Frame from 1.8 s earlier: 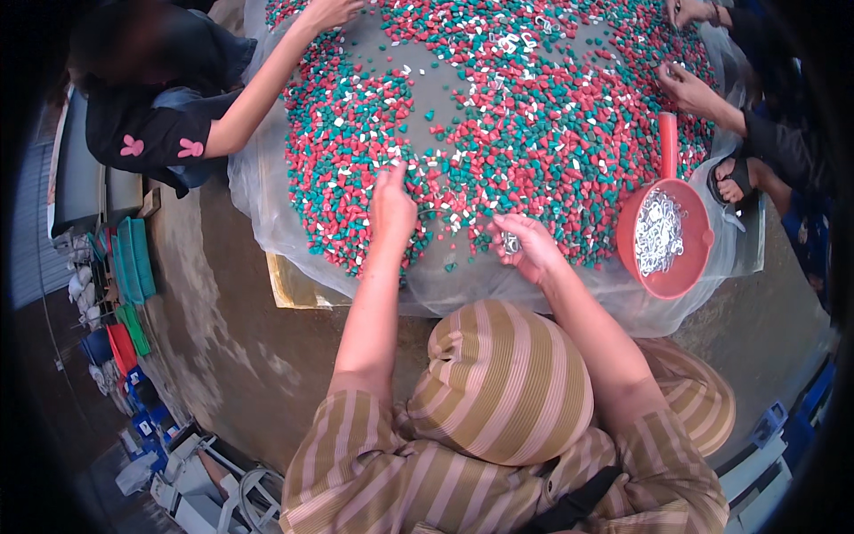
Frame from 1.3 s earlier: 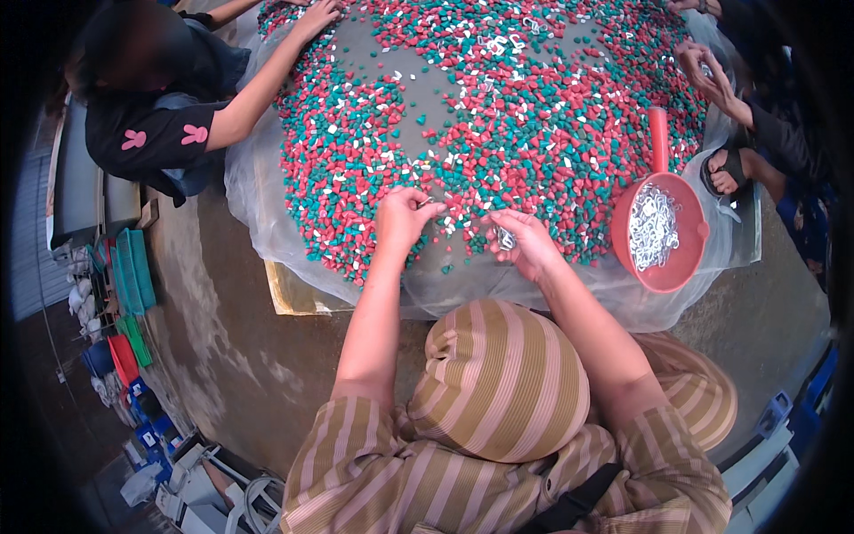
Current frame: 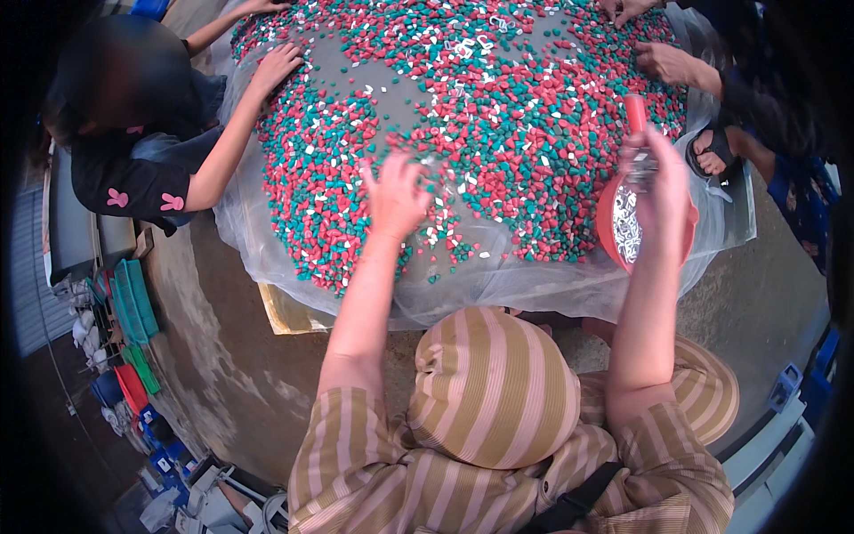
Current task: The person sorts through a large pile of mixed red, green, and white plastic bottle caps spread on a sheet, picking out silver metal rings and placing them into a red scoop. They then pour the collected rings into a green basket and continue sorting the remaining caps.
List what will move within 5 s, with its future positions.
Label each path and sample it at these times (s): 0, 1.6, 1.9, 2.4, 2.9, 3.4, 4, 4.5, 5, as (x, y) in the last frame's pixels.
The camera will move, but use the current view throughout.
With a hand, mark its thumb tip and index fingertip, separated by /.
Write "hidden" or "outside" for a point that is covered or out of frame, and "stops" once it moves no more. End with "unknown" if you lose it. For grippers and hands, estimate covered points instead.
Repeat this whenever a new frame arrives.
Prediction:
handful of silver rings: hidden hidden hidden hidden (428, 174) (427, 193) (441, 184) (408, 194) (416, 185)
left hand: (430, 187)/(420, 171) (466, 171)/(467, 150) (436, 171)/(430, 163) (448, 191)/(440, 188) (445, 174)/(437, 172) (449, 194)/(444, 189) (449, 192)/(434, 180) (420, 174)/(417, 184) (419, 172)/(417, 169)
right hand: (651, 127)/(635, 138) (526, 137)/(527, 114) (502, 160)/(500, 140) (477, 194)/(492, 190) (497, 176)/(501, 169) (499, 173)/(505, 174) (498, 185)/(500, 182) (512, 170)/(512, 177) (484, 192)/(488, 189)

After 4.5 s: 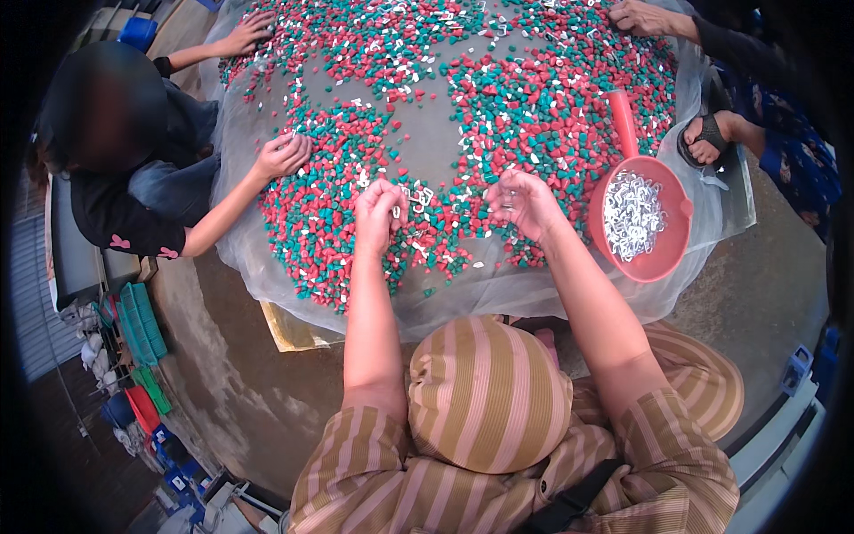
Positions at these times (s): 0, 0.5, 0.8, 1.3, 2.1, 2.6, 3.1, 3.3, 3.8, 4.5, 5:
handful of silver rings: (508, 200) (498, 207) (491, 210) (489, 209) (485, 207) hidden hidden hidden hidden hidden hidden
handful of silver rings: (396, 211) (404, 201) (382, 196) (385, 193) (381, 202) (379, 207) (507, 191) (627, 228) hidden hidden hidden
left hand: (406, 191)/(404, 200) (406, 188)/(404, 185) (395, 189)/(393, 188) (400, 193)/(397, 187) (408, 210)/(404, 197) (393, 207)/(386, 202) (530, 199)/(529, 187) (621, 246)/(650, 201) (396, 226)/(397, 211) (423, 246)/(418, 234) (419, 192)/(414, 181)
right hand: (497, 179)/(498, 186) (472, 203)/(475, 199) (481, 183)/(479, 187) (450, 219)/(453, 204) (481, 188)/(477, 191) (564, 156)/(566, 174) (633, 144)/(635, 140) (665, 135)/(660, 133) (588, 161)/(592, 147) (507, 170)/(506, 152) (483, 199)/(476, 171)

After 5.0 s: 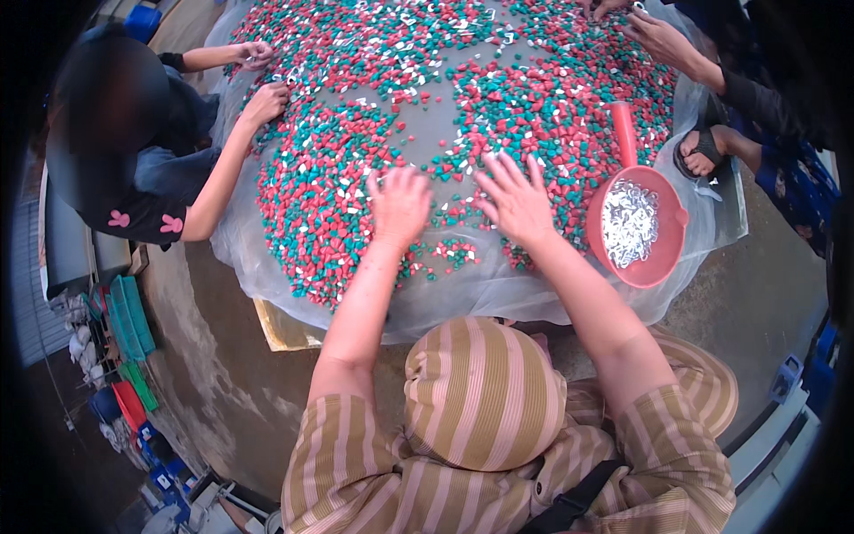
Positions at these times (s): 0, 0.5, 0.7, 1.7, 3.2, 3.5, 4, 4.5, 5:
left hand: (421, 193)/(417, 181) (532, 140)/(532, 110) (485, 181)/(485, 162) (365, 157)/(358, 145) (479, 195)/(472, 164) (486, 225)/(482, 184) (439, 235)/(424, 209) (430, 195)/(420, 191) (406, 87)/(398, 76)
right hand: (485, 202)/(480, 174) (505, 208)/(511, 185) (537, 190)/(563, 165) (516, 182)/(516, 158) (487, 193)/(491, 132) (504, 214)/(503, 179) (515, 232)/(521, 213) (510, 225)/(515, 210) (473, 194)/(465, 181)

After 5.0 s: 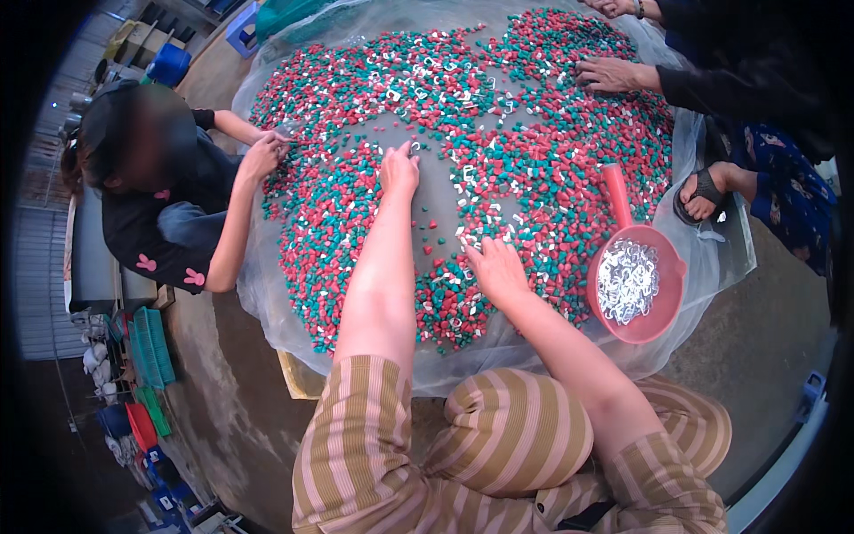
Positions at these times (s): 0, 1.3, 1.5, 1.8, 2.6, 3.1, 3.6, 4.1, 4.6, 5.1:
handful of silver rings: hidden (421, 215) (430, 259) (435, 265) (447, 281) (419, 295) (416, 305) (515, 275) (633, 274) hidden
left hand: (416, 158)/(409, 147) (429, 206)/(422, 202) (454, 259)/(442, 257) (461, 268)/(457, 263) (470, 286)/(466, 286) (445, 304)/(442, 301) (440, 301)/(439, 299) (473, 295)/(474, 280) (399, 248)/(392, 238) (396, 245)/(392, 233)
right hand: (479, 262)/(471, 250) (499, 261)/(512, 258) (504, 252)/(515, 252) (497, 271)/(503, 262) (499, 287)/(502, 277) (491, 275)/(505, 280) (481, 281)/(479, 285) (513, 254)/(495, 263) (669, 223)/(662, 219) (525, 247)/(526, 225)

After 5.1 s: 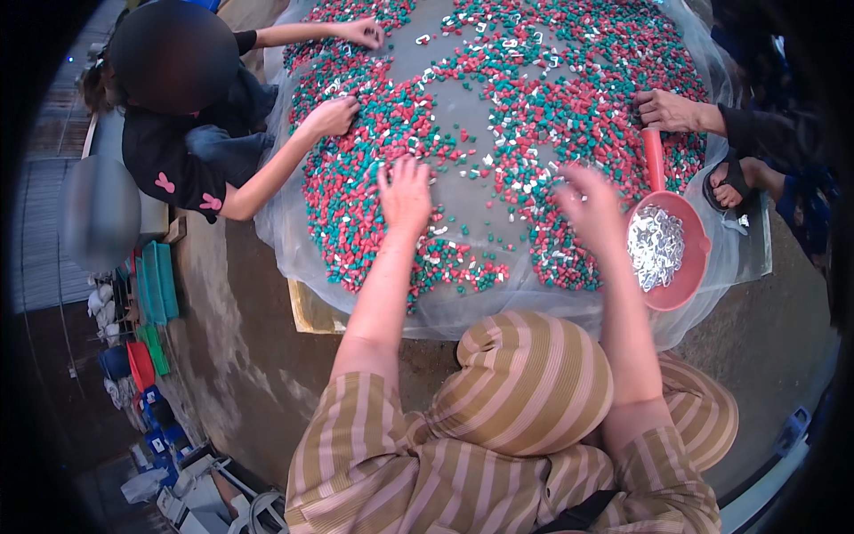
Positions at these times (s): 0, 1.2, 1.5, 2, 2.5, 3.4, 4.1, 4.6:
handful of silver rings: hidden hidden hidden hidden hidden hidden (461, 225) (447, 191)
left hand: (428, 178)/(425, 166) (548, 70)/(540, 54) (502, 138)/(498, 131) (495, 164)/(490, 151) (462, 177)/(454, 171) (460, 209)/(459, 202) (471, 220)/(472, 217) (454, 193)/(454, 189)
right hand: (562, 192)/(565, 170) (522, 200)/(546, 173) (525, 196)/(549, 170) (532, 191)/(551, 166) (507, 218)/(512, 211) (502, 214)/(509, 207) (499, 222)/(504, 208) (527, 186)/(534, 190)

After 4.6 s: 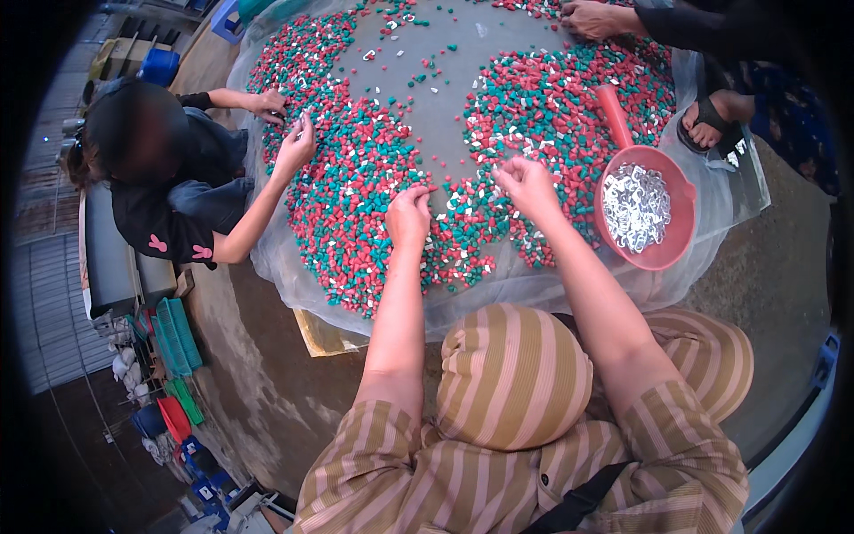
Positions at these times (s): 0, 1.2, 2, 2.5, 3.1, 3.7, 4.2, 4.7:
handful of silver rings: (420, 198) (449, 205) (452, 193) hidden hidden hidden hidden hidden
left hand: (427, 198)/(427, 194) (463, 218)/(446, 203) (473, 190)/(468, 188) (575, 177)/(584, 148) (560, 159)/(563, 123) (583, 173)/(589, 142) (441, 181)/(429, 150) (402, 165)/(360, 162)
right hand: (493, 175)/(502, 178) (557, 176)/(561, 165) (689, 168)/(685, 166) (684, 169)/(689, 165) (676, 191)/(687, 187) (677, 211)/(676, 187) (676, 211)/(671, 195) (682, 208)/(678, 194)

